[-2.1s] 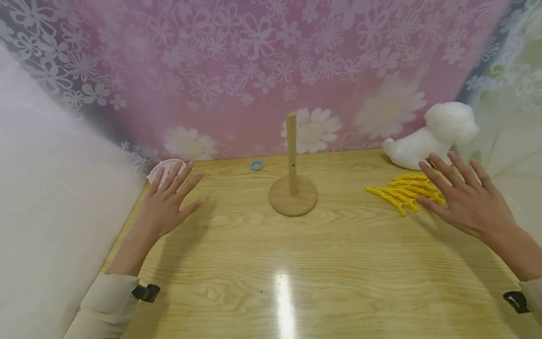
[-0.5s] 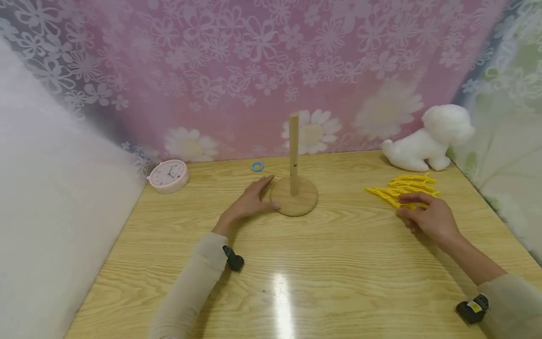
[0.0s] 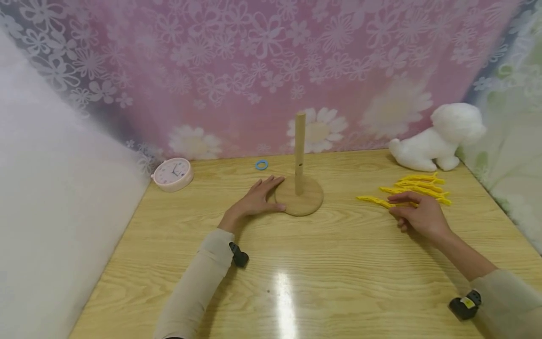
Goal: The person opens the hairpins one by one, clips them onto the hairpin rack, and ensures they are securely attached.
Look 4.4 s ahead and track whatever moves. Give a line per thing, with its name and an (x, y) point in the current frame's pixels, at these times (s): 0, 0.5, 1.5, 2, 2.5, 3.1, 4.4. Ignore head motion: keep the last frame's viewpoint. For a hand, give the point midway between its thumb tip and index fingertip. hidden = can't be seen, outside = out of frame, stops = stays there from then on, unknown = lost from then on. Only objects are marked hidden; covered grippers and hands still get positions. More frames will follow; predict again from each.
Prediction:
yellow hair clip: (377, 202) (376, 202) (358, 184) (340, 183) (320, 182) (305, 187) (302, 192)
right hand: (394, 203) (393, 206) (375, 192) (357, 187) (338, 184) (322, 184) (317, 189)

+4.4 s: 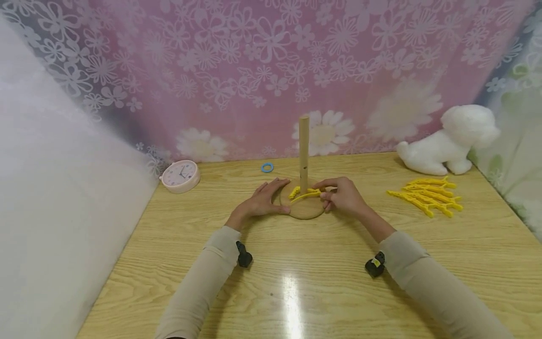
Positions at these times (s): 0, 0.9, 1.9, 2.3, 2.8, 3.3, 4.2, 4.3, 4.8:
yellow hair clip: (412, 201) (412, 201) (412, 201) (410, 198) (397, 202) (399, 203) (376, 173) (370, 171) (343, 175)
right hand: (323, 192) (356, 188) (427, 199) (429, 204) (417, 205) (415, 210) (391, 181) (386, 177) (359, 180)

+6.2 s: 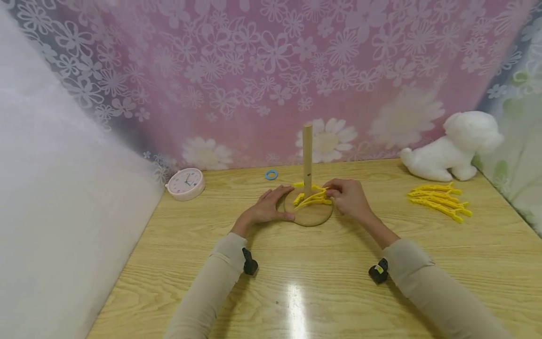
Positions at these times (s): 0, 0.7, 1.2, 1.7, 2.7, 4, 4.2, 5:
yellow hair clip: (441, 209) (441, 209) (441, 209) (441, 209) (441, 209) (438, 207) (429, 206) (414, 208)
right hand: (331, 190) (328, 190) (327, 193) (326, 194) (380, 201) (458, 208) (449, 209) (432, 213)

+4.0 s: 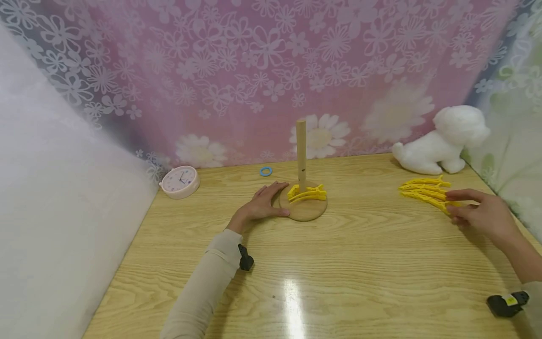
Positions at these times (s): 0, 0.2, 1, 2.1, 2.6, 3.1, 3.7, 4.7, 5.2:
yellow hair clip: (429, 200) (420, 199) (406, 201) (371, 183) (341, 179) (317, 183) (308, 186) stops
right hand: (448, 201) (439, 202) (423, 206) (391, 183) (361, 177) (338, 178) (325, 181) stops

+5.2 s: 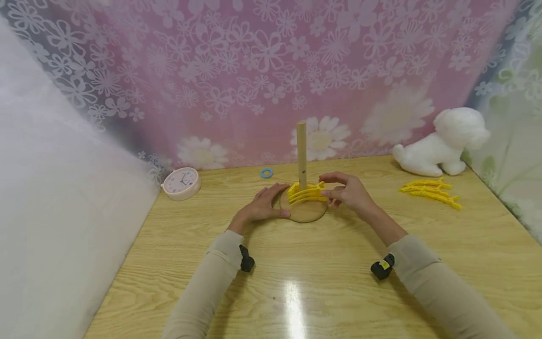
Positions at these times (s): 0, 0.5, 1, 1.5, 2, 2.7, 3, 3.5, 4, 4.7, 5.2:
yellow hair clip: (437, 197) (437, 197) (437, 197) (437, 197) (437, 197) (434, 198) (435, 202) (436, 201) (407, 186) (364, 178) (337, 175)
right hand: (326, 185) (345, 183) (382, 187) (425, 187) (452, 192) (453, 201) (458, 202) (456, 199) (429, 189) (383, 175) (357, 173)

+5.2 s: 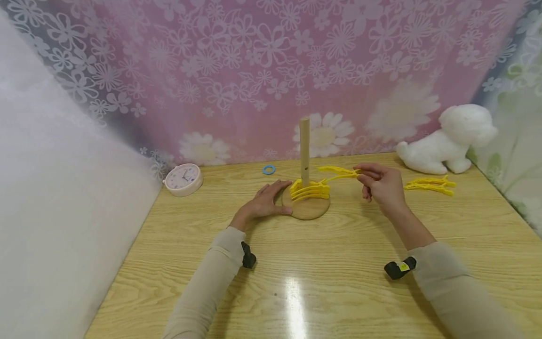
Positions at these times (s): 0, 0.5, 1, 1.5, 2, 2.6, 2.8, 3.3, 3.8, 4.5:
yellow hair clip: (340, 172) (321, 176) (311, 179) stops
right hand: (360, 171) (340, 171) (330, 173) (327, 174) (325, 174) (327, 177) (326, 176) (338, 175) (370, 178) (428, 179)

